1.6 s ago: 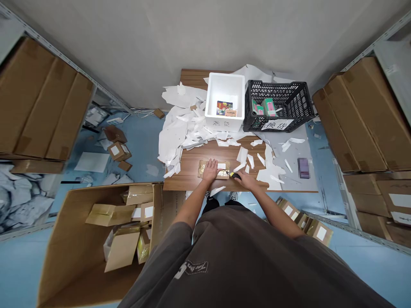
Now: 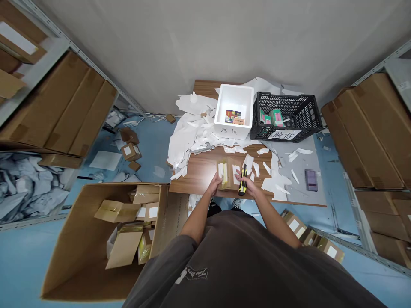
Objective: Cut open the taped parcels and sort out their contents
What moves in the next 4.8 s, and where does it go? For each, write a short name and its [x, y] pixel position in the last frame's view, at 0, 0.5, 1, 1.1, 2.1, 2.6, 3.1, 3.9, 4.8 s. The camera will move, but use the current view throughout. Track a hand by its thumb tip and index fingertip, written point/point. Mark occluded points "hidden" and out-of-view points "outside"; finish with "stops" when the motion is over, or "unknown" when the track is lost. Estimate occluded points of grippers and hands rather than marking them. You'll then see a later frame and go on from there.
small taped cardboard box: [229, 175] [227, 174] [223, 171] [223, 170] [221, 171] [222, 171] [224, 170] [223, 172] [220, 177]
yellow and black utility knife: [243, 181] [247, 181] [237, 181] [235, 181] [225, 172] [221, 167] [238, 192] [239, 172] [237, 166]
left hand: [225, 177]/[220, 170] [225, 179]/[220, 173] [218, 174]/[209, 168] [222, 179]/[213, 165] [226, 185]/[219, 165] [225, 183]/[218, 164] [222, 185]/[217, 165] [227, 188]/[229, 179] [228, 184]/[229, 177]

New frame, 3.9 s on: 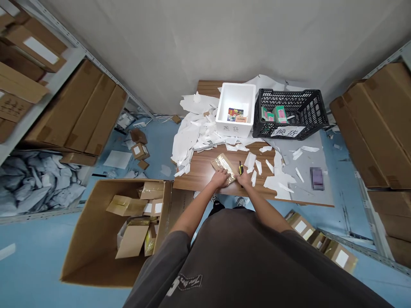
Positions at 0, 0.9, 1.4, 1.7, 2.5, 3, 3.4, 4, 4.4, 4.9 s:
yellow and black utility knife: [241, 169] [239, 164] [241, 177] [242, 177] [247, 184] [250, 186] [244, 182] [240, 177] [256, 175] [240, 160]
left hand: [228, 185]/[231, 176] [229, 181]/[230, 174] [228, 183]/[231, 174] [228, 184]/[231, 175] [226, 183]/[230, 176] [230, 178]/[231, 165] [230, 176]/[230, 166] [227, 174]/[229, 167] [228, 173]/[229, 166] [228, 180]/[223, 170]
right hand: [235, 175]/[240, 170] [234, 168]/[237, 166] [241, 178]/[242, 181] [240, 178]/[243, 181] [238, 181]/[244, 185] [249, 179]/[246, 186] [243, 183]/[243, 181] [241, 181]/[242, 178] [254, 177]/[255, 177] [232, 163]/[239, 160]

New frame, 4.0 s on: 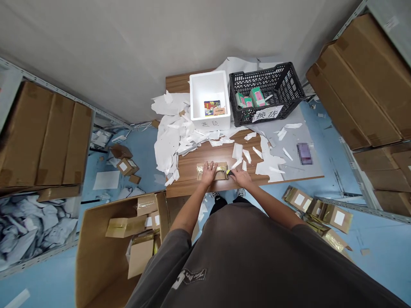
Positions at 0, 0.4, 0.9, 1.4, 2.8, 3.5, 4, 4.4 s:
yellow and black utility knife: [230, 172] [245, 165] [227, 155] [235, 171] [234, 173] [233, 178] [239, 176] [233, 174]
left hand: [217, 171]/[217, 164] [218, 170]/[217, 163] [219, 177]/[212, 169] [216, 179]/[221, 174] [220, 183]/[217, 167] [219, 182]/[218, 167] [218, 173]/[215, 162] [219, 172]/[215, 159]
right hand: [232, 176]/[232, 172] [244, 168]/[245, 167] [219, 159]/[226, 155] [226, 173]/[231, 171] [228, 175]/[235, 177] [227, 179]/[234, 182] [237, 173]/[238, 177] [233, 176]/[235, 173]

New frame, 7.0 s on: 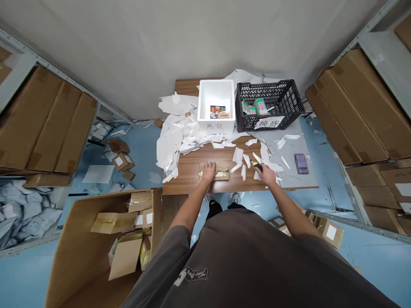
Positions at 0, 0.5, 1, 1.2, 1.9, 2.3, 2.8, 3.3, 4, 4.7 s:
small taped cardboard box: [214, 171] [212, 172] [215, 172] [209, 173] [201, 169] [198, 170] [192, 171] [195, 171] [197, 171] [191, 169]
yellow and black utility knife: [258, 166] [257, 176] [259, 171] stops
left hand: [216, 170]/[215, 163] [214, 172]/[210, 164] [207, 175]/[203, 168] [204, 180]/[198, 178] [195, 170]/[190, 166] [189, 166]/[186, 164] [177, 170]/[179, 164] [189, 177]/[190, 173] [195, 189]/[192, 178] [188, 187]/[189, 187]
right hand: [252, 168]/[255, 167] [262, 168]/[258, 172] [222, 177]/[229, 170] [214, 166]/[221, 158] [199, 163]/[206, 157] [197, 164]/[204, 159] [192, 173]/[199, 158] [203, 172]/[207, 169] [205, 171]/[205, 170] [191, 164]/[184, 156]

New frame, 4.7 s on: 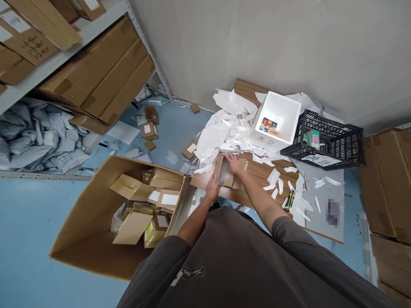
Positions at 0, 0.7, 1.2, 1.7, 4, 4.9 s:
small taped cardboard box: [226, 170] [226, 166] [224, 166] hidden [218, 164] [218, 164]
white foam wrapping sheet: [225, 169] [221, 163] [218, 164] [236, 166] [244, 184] [244, 184]
yellow product box with green label: hidden hidden hidden hidden [255, 182] [268, 177]
right hand: [231, 167]/[227, 156] [222, 170]/[226, 168] [219, 174]/[224, 164] [237, 174]/[238, 165] [257, 193]/[262, 190] [274, 191]/[274, 182]

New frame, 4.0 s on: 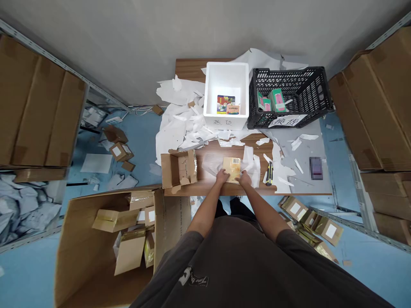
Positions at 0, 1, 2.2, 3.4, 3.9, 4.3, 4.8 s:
yellow product box with green label: [232, 169] [232, 164] [234, 156] [213, 153] [218, 140] [228, 105] [232, 96]
left hand: [228, 175]/[225, 169] [224, 175]/[221, 163] [231, 171]/[224, 153] [204, 167]/[201, 147] [208, 153]/[206, 132] [221, 115]/[214, 102] [217, 107]/[209, 100]
right hand: [236, 179]/[241, 174] [240, 178]/[240, 167] [236, 178]/[238, 162] [224, 169]/[229, 155] [228, 157]/[233, 146] [239, 116]/[243, 110] [253, 107]/[254, 101]

